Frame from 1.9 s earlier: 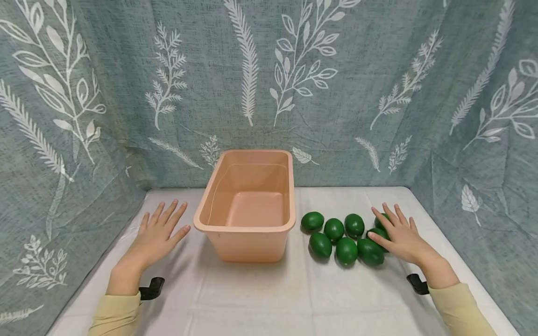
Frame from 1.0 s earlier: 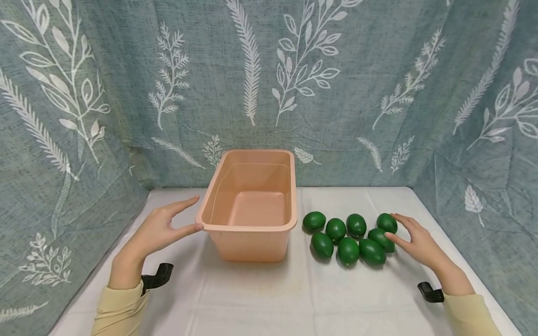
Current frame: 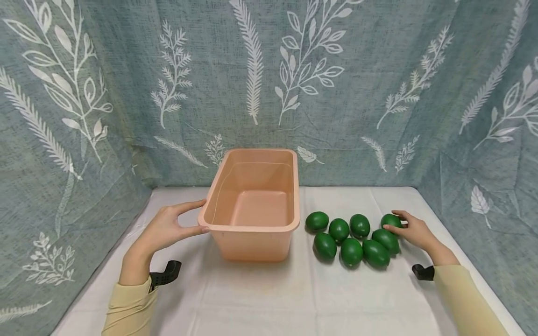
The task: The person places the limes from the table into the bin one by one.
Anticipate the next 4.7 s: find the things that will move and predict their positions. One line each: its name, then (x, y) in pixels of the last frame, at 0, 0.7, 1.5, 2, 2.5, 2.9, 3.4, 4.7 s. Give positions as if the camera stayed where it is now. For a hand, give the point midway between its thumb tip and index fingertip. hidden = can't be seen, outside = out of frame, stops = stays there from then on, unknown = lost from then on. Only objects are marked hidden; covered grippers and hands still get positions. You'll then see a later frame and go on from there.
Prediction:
green lime: (391, 223) (395, 222) (380, 199) (357, 186) (326, 175) (296, 172) (267, 177) hidden
right hand: (373, 217) (378, 215) (366, 192) (341, 180) (311, 170) (283, 166) (252, 173) (318, 176)

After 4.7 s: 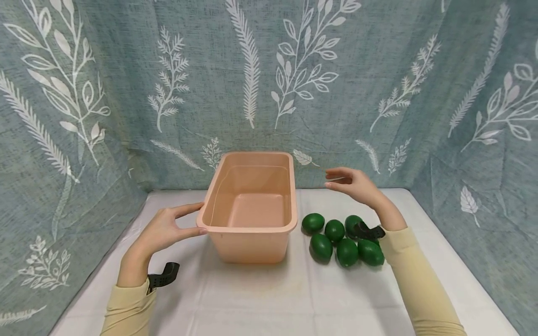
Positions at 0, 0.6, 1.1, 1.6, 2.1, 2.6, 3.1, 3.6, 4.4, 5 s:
green lime: (379, 240) (379, 240) (379, 240) (379, 240) (380, 241) (382, 235) (373, 216) (355, 197) (312, 178) (279, 179)
right hand: (313, 178) (355, 202) (370, 220) (368, 232) (368, 234) (369, 229) (360, 211) (344, 192) (299, 173) (268, 174)

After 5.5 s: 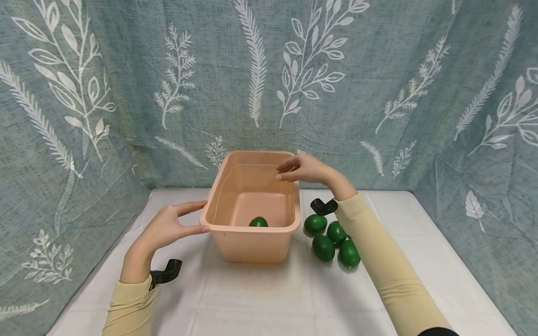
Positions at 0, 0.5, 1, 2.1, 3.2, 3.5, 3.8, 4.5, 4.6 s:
green lime: (375, 253) (375, 253) (375, 253) (375, 253) (374, 253) (375, 253) (375, 247) (364, 220) (362, 216)
right hand: (266, 173) (290, 177) (320, 189) (360, 227) (360, 246) (360, 246) (361, 240) (350, 215) (347, 211)

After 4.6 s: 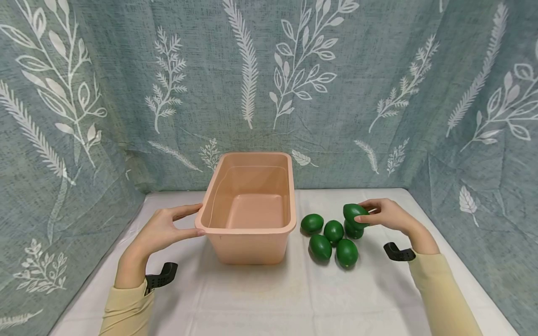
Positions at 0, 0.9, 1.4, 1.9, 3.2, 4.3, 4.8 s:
green lime: (356, 216) (323, 190) (300, 181) (275, 180) (254, 224) stops
right hand: (343, 211) (311, 186) (288, 178) (263, 177) (295, 179) (342, 207) (347, 221)

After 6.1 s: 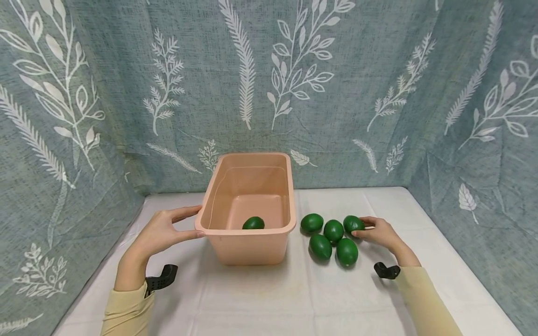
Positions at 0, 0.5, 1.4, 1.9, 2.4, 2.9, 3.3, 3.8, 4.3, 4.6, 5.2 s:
green lime: (354, 226) (354, 216) (340, 188) (321, 173) (289, 167) (261, 173) (268, 210) stops
right hand: (342, 223) (342, 213) (328, 186) (310, 170) (281, 166) (253, 172) (259, 169) (283, 172) (309, 187) (323, 199) (341, 224)

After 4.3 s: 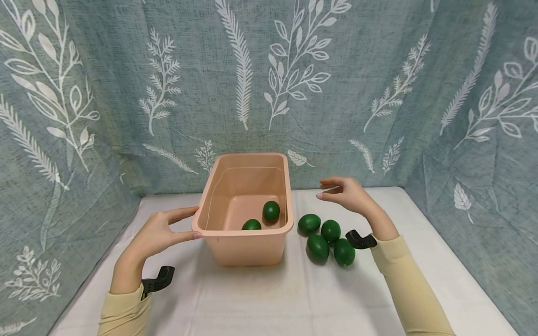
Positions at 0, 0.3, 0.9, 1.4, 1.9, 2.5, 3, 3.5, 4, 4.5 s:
green lime: (344, 252) (344, 252) (344, 252) (344, 252) (343, 253) (347, 253) (354, 252) (359, 240) (353, 221) (337, 200)
right hand: (306, 188) (321, 200) (338, 225) (336, 244) (331, 246) (334, 247) (340, 245) (344, 234) (339, 216) (324, 196)

